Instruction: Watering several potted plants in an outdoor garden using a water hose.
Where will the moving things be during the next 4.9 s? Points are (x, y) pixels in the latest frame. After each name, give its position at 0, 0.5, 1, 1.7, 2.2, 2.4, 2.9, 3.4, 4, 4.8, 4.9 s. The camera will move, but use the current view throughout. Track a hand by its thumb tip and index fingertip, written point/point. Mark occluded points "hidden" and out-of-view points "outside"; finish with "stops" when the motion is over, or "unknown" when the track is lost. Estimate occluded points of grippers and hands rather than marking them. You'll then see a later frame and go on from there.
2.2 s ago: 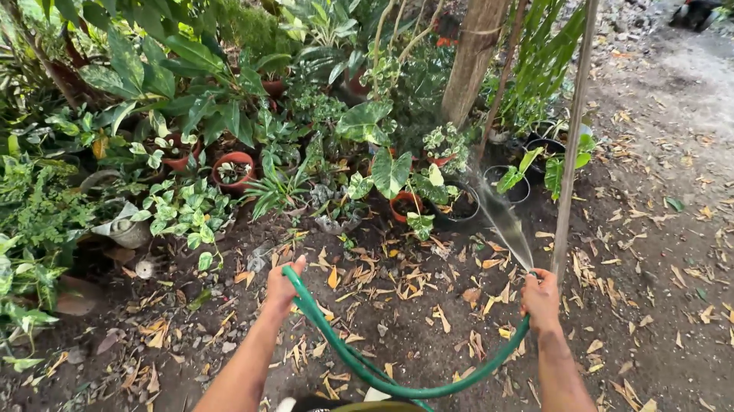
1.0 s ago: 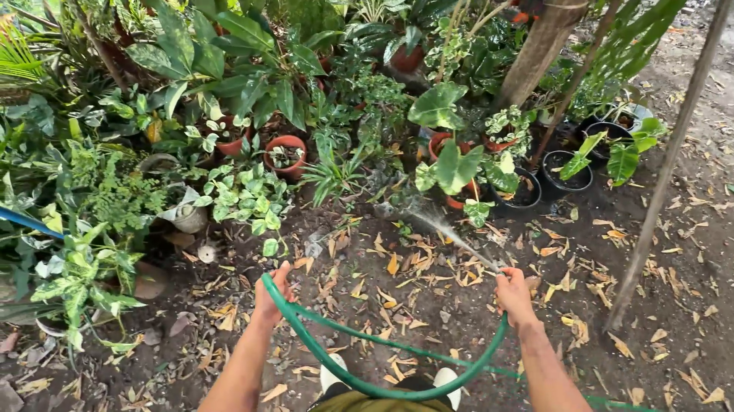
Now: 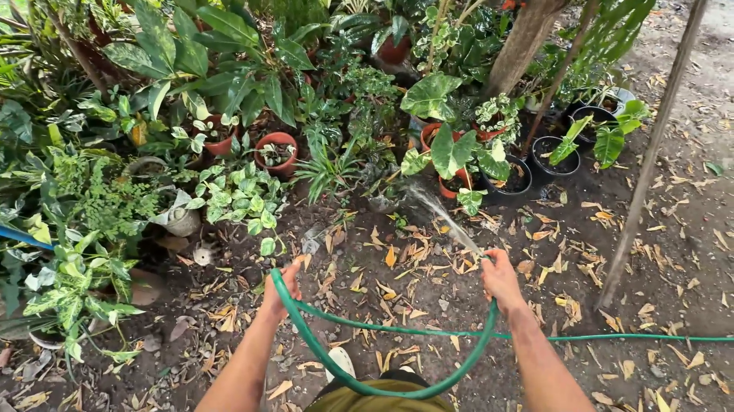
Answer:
green garden hose: (396, 394) (398, 395) (392, 391) (382, 397) (392, 389) (396, 386) (401, 382) (402, 379) stops
left hand: (298, 261)/(297, 273) (306, 257)/(306, 268) (314, 247)/(313, 261) (331, 242)/(324, 256) (337, 238)/(332, 253) (340, 236)/(337, 250) (343, 234)/(341, 246) (345, 231)/(344, 247) (347, 230)/(344, 243) stops
right hand: (483, 260)/(485, 254) (471, 254)/(470, 249) (482, 258)/(482, 253) (492, 272)/(492, 265) (496, 262)/(492, 256) (499, 258)/(497, 253) (503, 255)/(501, 251) (504, 254)/(503, 249) (497, 251)/(493, 245) (491, 247)/(486, 240) (491, 247)/(486, 240)

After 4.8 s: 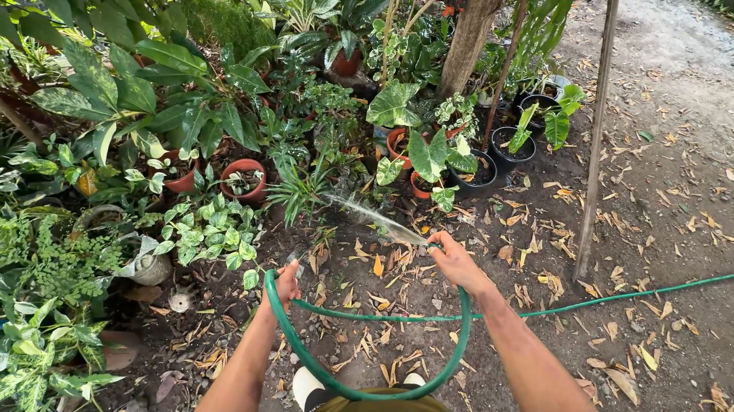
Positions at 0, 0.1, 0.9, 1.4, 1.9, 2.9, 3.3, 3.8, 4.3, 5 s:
right hand: (433, 251)/(428, 245) (432, 250)/(428, 244) (425, 248)/(422, 247) (426, 250)/(422, 247) (427, 249)/(423, 248) (429, 250)/(424, 247) (442, 247)/(439, 241) stops

